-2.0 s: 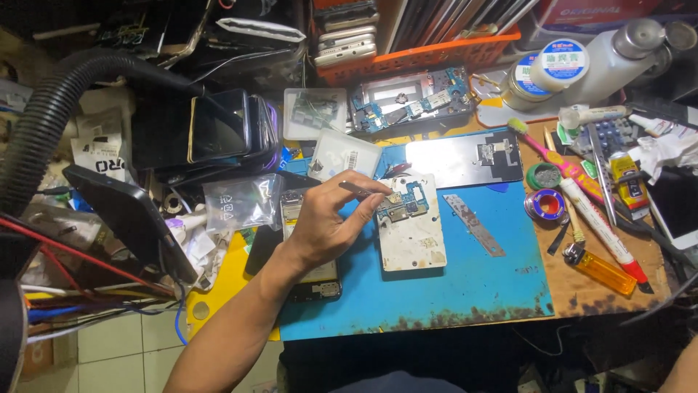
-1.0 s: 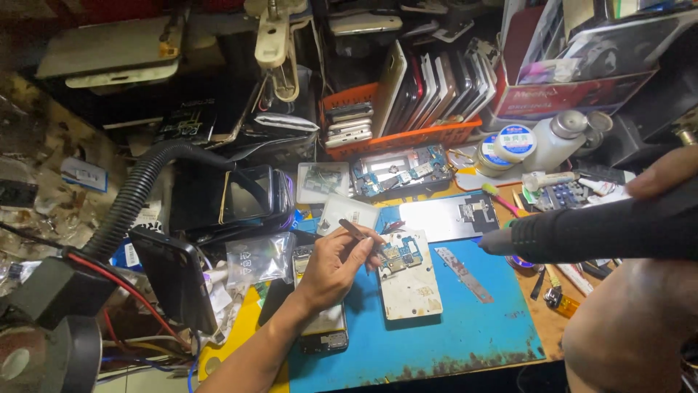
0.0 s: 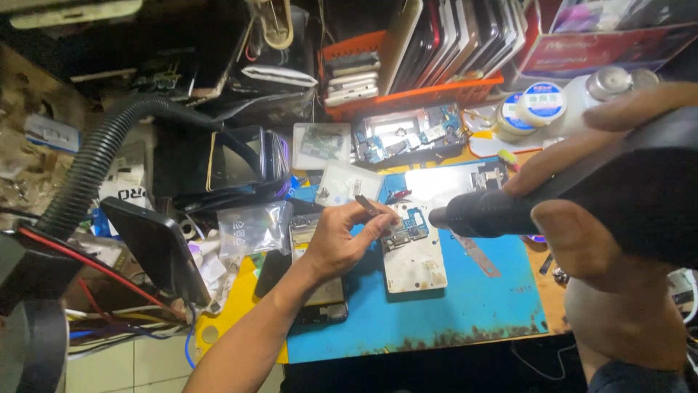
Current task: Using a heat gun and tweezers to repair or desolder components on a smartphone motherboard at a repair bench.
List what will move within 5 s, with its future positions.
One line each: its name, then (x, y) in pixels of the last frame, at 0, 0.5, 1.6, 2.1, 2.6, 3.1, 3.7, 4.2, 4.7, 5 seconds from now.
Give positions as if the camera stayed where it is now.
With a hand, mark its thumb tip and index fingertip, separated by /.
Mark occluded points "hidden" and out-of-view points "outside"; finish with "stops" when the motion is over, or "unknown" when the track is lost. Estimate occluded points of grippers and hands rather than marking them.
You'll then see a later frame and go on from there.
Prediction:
black heat gun: (589, 194) (557, 185) (550, 178) (554, 175) (550, 170) (542, 168) (539, 177) (523, 178) (537, 178) (544, 172)
right hand: (537, 207)/(530, 201) (491, 199)/(540, 120) (479, 192)/(497, 180) (479, 201)/(487, 193) (459, 191)/(501, 116) (448, 196)/(497, 121) (444, 207)/(478, 133) (440, 217)/(465, 144) (446, 205)/(472, 139) (450, 193)/(490, 123)

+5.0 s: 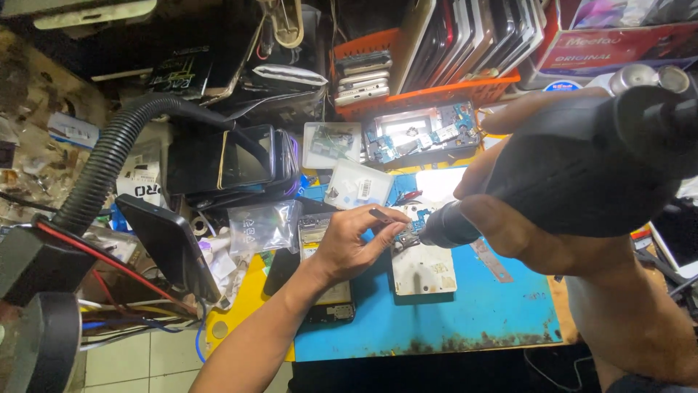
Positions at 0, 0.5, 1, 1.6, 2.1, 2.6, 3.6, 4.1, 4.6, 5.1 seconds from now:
black heat gun: (556, 175) (557, 169) (549, 173) (537, 172) (536, 170) (537, 168) (532, 172) stops
right hand: (457, 195)/(499, 123) (452, 194)/(496, 121) (447, 201)/(488, 129) (440, 208)/(476, 130) (442, 201)/(482, 127) (439, 198)/(480, 125) (434, 199)/(475, 125) (433, 203)/(479, 124) (431, 201)/(470, 127) (431, 200)/(467, 127)

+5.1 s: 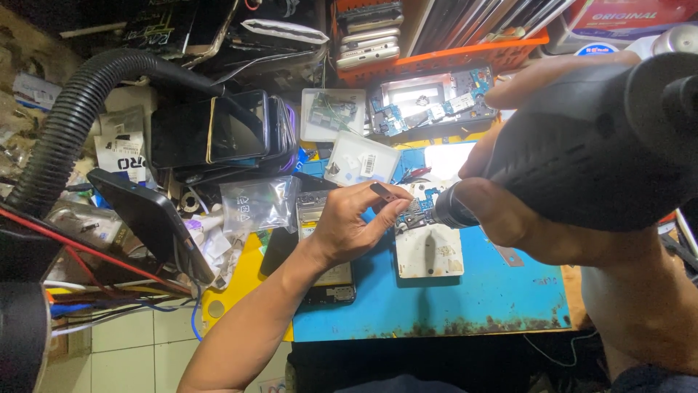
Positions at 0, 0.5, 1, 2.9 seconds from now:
dark metal tweezers: (389, 196) (389, 197) (384, 191) (404, 210)
black heat gun: (576, 151) (570, 147) (668, 130) hidden
right hand: (449, 180)/(502, 91) (446, 175)/(489, 97) outside outside

